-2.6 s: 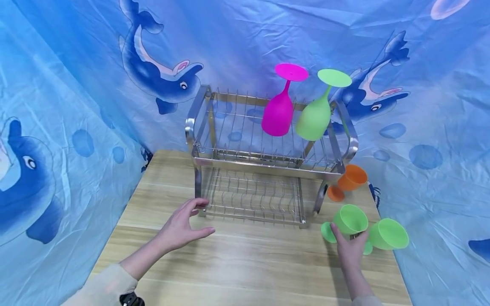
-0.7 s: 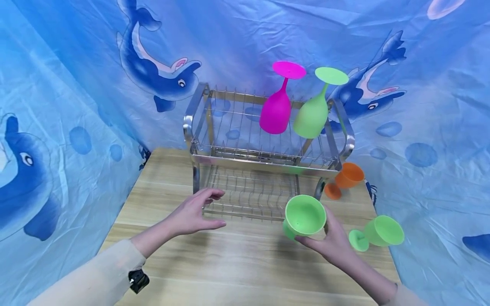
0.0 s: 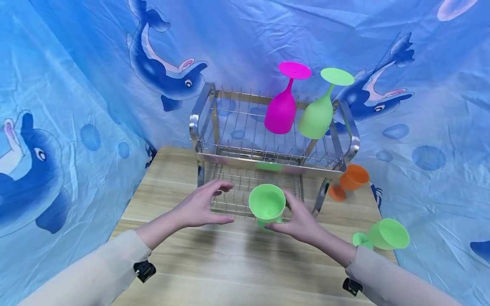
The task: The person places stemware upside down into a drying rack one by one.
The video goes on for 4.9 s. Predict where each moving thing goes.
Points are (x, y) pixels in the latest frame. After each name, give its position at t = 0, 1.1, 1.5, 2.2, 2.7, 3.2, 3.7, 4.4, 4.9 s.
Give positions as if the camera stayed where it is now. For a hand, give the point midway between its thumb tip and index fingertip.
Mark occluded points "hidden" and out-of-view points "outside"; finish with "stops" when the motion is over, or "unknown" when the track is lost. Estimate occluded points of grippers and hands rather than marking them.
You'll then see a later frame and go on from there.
green plastic goblet: (267, 206) (256, 207) (255, 207) (253, 205) (251, 202) (256, 207) (260, 210) (259, 206) (259, 206)
left hand: (229, 204) (243, 208) (248, 208) (241, 204) (235, 202) (237, 209) (237, 213) (233, 213) (233, 215)
right hand: (265, 210) (255, 211) (254, 210) (258, 208) (277, 214) (276, 221) (278, 209) (278, 200) (280, 198)

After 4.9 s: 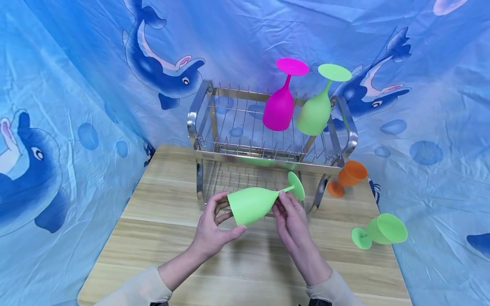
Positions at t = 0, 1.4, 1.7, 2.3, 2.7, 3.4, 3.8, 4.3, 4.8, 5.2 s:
green plastic goblet: (258, 203) (252, 101) (249, 95) (244, 98) stops
left hand: (232, 212) (206, 209) (207, 208) (206, 208) (206, 208) (208, 206) (211, 203) (214, 202) (215, 204) (215, 206)
right hand: (279, 195) (258, 76) (246, 69) (239, 75) (238, 77) (240, 89) (268, 118) (350, 148) (387, 168) (401, 190)

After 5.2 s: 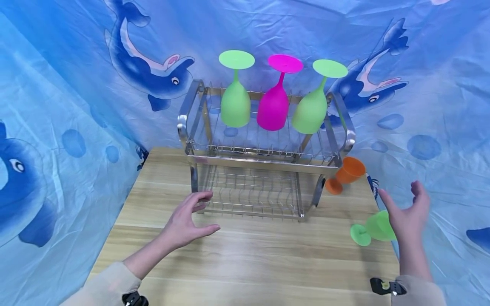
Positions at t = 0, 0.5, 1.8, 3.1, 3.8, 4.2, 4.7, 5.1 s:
green plastic goblet: (379, 227) (379, 227) (377, 224) (392, 221) (348, 231) (318, 229) (286, 227) (268, 221)
left hand: (210, 212) (210, 213) (210, 214) (212, 214) (216, 217) (219, 218) (232, 218) (244, 217)
right hand: (400, 187) (410, 218) (386, 228) (391, 225) (339, 229) (311, 225) (280, 222) (264, 218)

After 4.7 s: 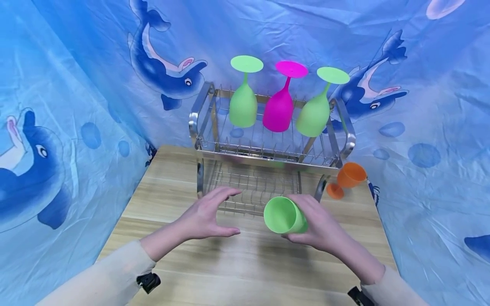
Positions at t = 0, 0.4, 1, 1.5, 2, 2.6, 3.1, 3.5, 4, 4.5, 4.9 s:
green plastic goblet: (286, 217) (271, 212) (260, 209) (257, 210) (255, 205) (257, 205) (262, 208) (263, 208) (267, 211) (282, 212) (295, 192)
left hand: (236, 213) (247, 213) (249, 211) (247, 212) (240, 208) (239, 207) (242, 212) (242, 212) (242, 216) (244, 223) (230, 215)
right hand: (281, 219) (266, 215) (255, 211) (252, 211) (260, 207) (282, 221) (280, 209) (279, 206) (285, 206) (301, 198) (319, 175)

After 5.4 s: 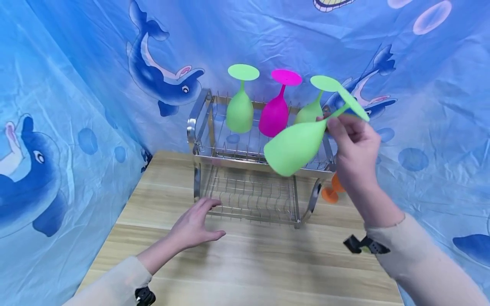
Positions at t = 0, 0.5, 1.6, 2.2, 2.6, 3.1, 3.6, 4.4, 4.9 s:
green plastic goblet: (305, 141) (316, 120) (315, 135) stops
left hand: (218, 220) (210, 217) (205, 217) (205, 217) (209, 215) (209, 214) (210, 215) (213, 216) (215, 217)
right hand: (327, 120) (328, 102) (321, 116) (327, 119) (367, 120) (376, 167) (358, 192) (343, 193) (347, 187)

